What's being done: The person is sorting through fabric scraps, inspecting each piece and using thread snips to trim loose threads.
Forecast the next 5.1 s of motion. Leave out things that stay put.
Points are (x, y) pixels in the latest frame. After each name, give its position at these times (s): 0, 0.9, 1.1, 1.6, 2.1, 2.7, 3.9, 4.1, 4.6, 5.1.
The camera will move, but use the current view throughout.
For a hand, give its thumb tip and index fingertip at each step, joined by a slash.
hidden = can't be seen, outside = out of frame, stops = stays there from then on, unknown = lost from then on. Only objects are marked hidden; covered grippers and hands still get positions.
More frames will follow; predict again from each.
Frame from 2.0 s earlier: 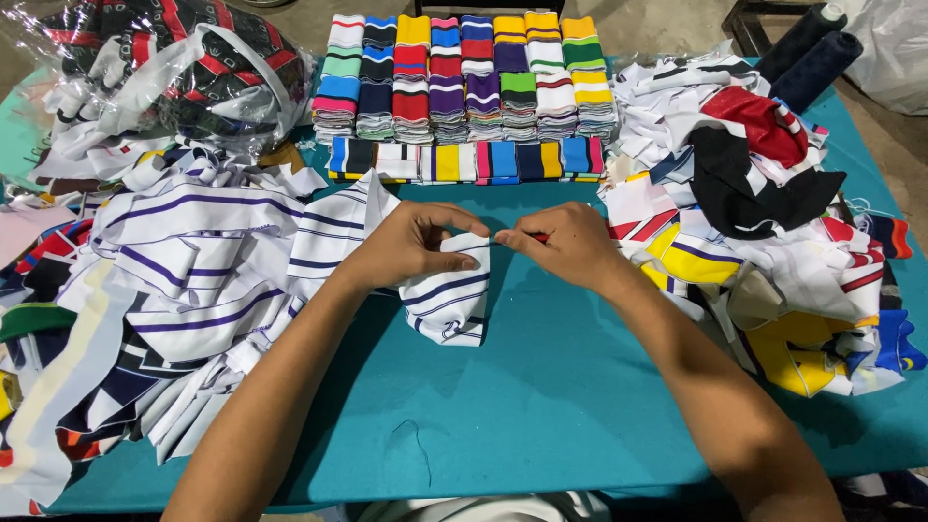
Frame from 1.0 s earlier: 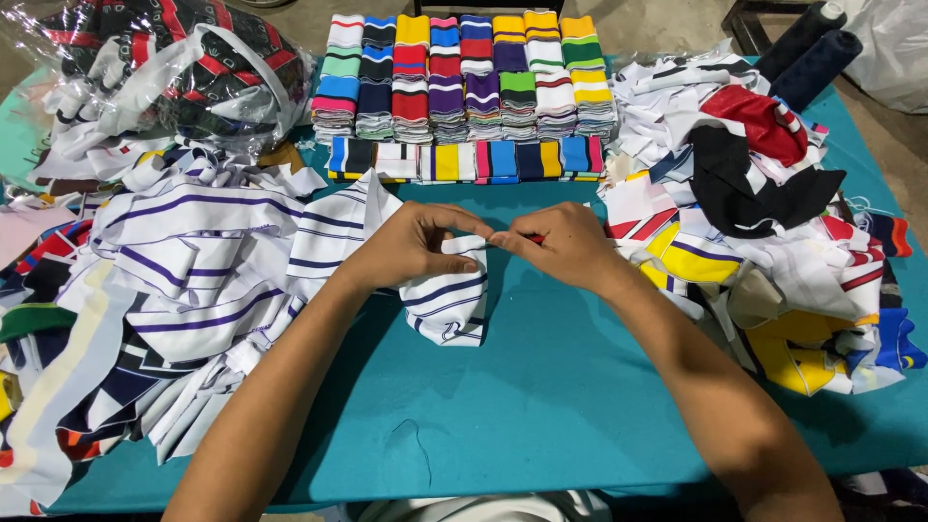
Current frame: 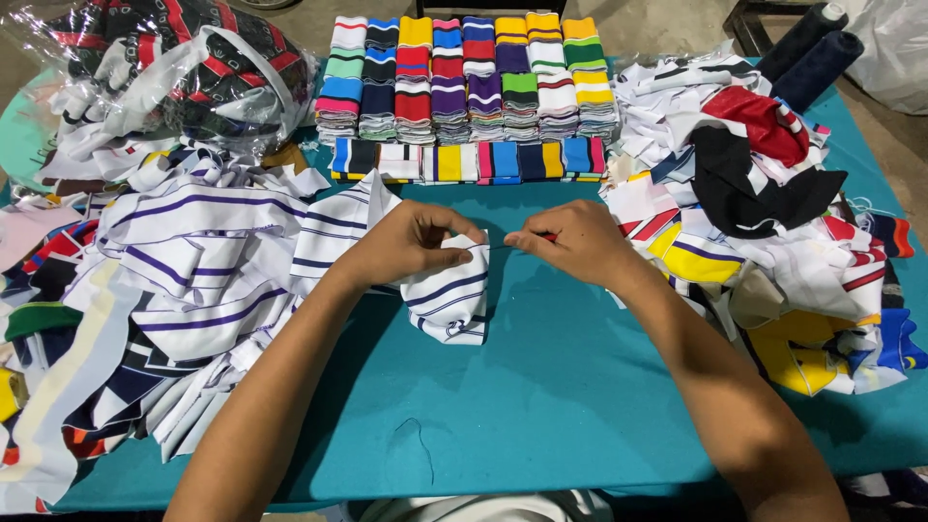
red-handled thread snips: (542, 236) (535, 239) (537, 238) (531, 242) (529, 242) (530, 241) (525, 245) stops
left hand: (475, 255)/(491, 238) (480, 268)/(496, 235) (477, 267)/(493, 233) (477, 272)/(495, 237) stops
right hand: (508, 229)/(530, 256) (495, 229)/(524, 256) (497, 228)/(527, 256) (489, 234)/(523, 258) (488, 236)/(519, 258) (491, 233)/(519, 259) (484, 238)/(523, 261) stops

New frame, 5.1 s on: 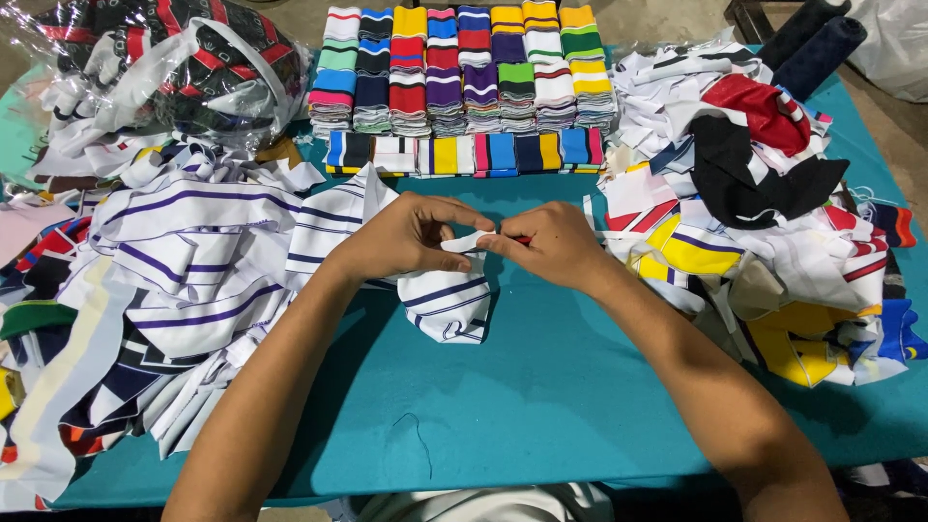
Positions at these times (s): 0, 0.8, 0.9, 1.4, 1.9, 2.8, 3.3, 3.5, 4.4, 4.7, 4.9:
white fabric strip with navy stripes: (439, 290) (435, 287) (436, 287) (437, 288) (437, 291) (432, 271) (445, 297) (446, 299) (435, 302) stops
left hand: (470, 269)/(492, 224) (467, 265)/(490, 213) (466, 264)/(489, 211) (468, 267)/(492, 212) (467, 271)/(495, 213) (440, 243)/(443, 220) (491, 254)/(488, 249) (488, 267)/(472, 271) (459, 269)/(474, 231) (461, 277)/(476, 232) (464, 276)/(480, 255)
right hand: (480, 232)/(523, 255) (483, 226)/(517, 250) (484, 224)/(516, 250) (481, 226)/(520, 249) (486, 224)/(510, 254) (499, 257)/(513, 260) (490, 281)/(510, 301) (490, 268)/(520, 291) (485, 264)/(484, 271) (480, 263)/(477, 269) (480, 262)/(486, 272)

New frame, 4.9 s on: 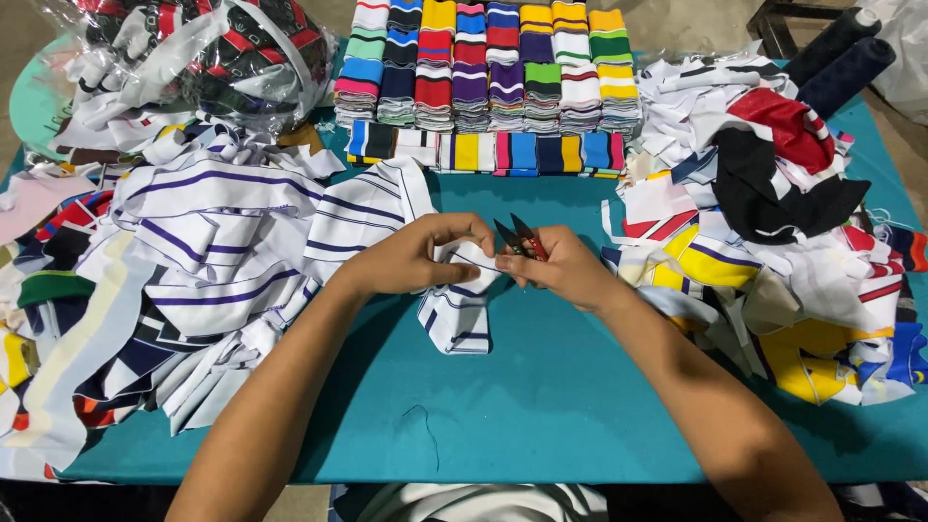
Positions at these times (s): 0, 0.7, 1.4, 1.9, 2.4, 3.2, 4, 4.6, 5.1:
white fabric strip with navy stripes: (450, 302) (455, 278) (446, 268) (445, 272) stops
red-handled thread snips: (523, 242) (553, 248) (527, 223) stops
left hand: (485, 275)/(503, 255) (471, 258)/(491, 223) (481, 241)/(495, 204) (478, 247)/(495, 206) (476, 249)/(493, 207) (477, 250)/(493, 206) (479, 253)/(498, 211) (479, 256)/(498, 207) (479, 254)/(497, 195)
right hand: (498, 262)/(504, 272) (526, 235)/(513, 245) (497, 215)/(498, 232) (499, 211)/(503, 233) (497, 213)/(500, 231) stops

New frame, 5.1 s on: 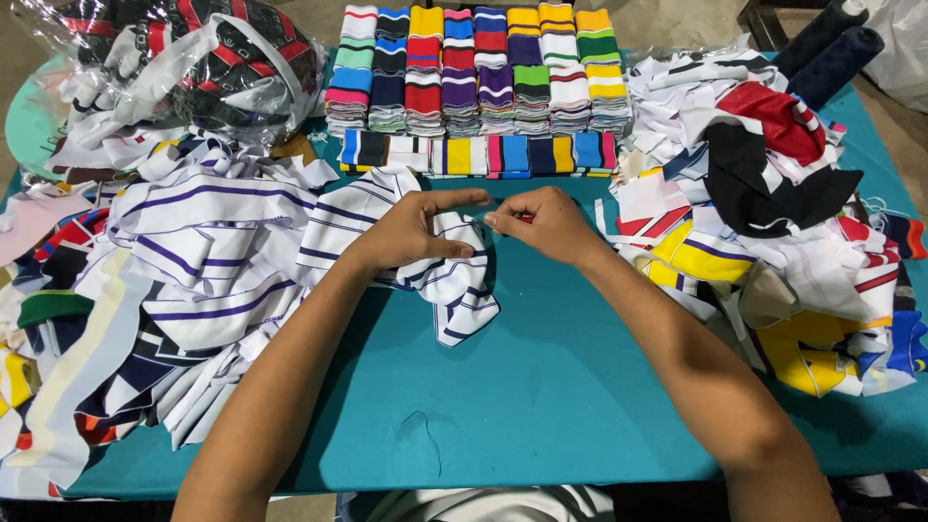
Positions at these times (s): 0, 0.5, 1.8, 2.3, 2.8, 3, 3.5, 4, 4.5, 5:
white fabric strip with navy stripes: (441, 276) (443, 273) (429, 241) (395, 278) (408, 285) stops
red-handled thread snips: (522, 218) (522, 200) (572, 155) (514, 206) (524, 196) (521, 198) (521, 196) (521, 198) (568, 194) (550, 206)
left hand: (474, 251)/(489, 191) (469, 251)/(485, 176) (357, 218)/(332, 232) (393, 205)/(389, 156) (475, 245)/(499, 189) (476, 246)/(503, 188) (476, 236)/(495, 215) (481, 242)/(495, 211) (480, 235)/(494, 196) (485, 243)/(498, 202)
right hand: (490, 213)/(489, 228) (490, 198)/(486, 198) (546, 181)/(550, 186) (493, 233)/(506, 238) (495, 228)/(506, 221) (493, 230)/(504, 216) (494, 230)/(500, 213) (493, 228)/(502, 213) (536, 191)/(535, 202) (519, 208)/(521, 211)

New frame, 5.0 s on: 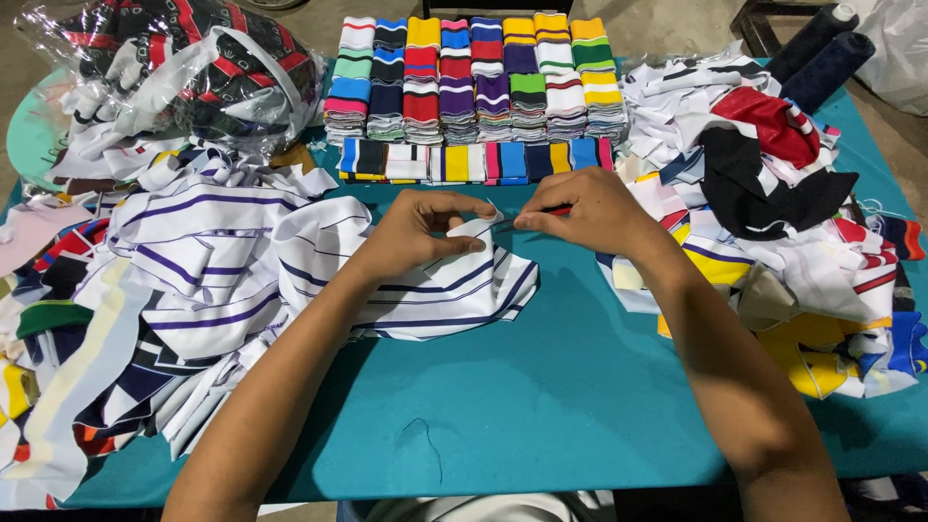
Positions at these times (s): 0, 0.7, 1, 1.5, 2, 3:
red-handled thread snips: (545, 215) (537, 219) (510, 218) stops
left hand: (481, 253)/(494, 211) (464, 246)/(448, 244) (472, 233)/(477, 225) (474, 235)/(481, 228) (482, 248)/(490, 227) (469, 249)/(488, 234)
right hand: (515, 217)/(517, 221) (513, 222)/(514, 226) (495, 256)/(481, 211) (489, 238)/(492, 240) (487, 249)/(496, 238) (495, 249)/(489, 229)

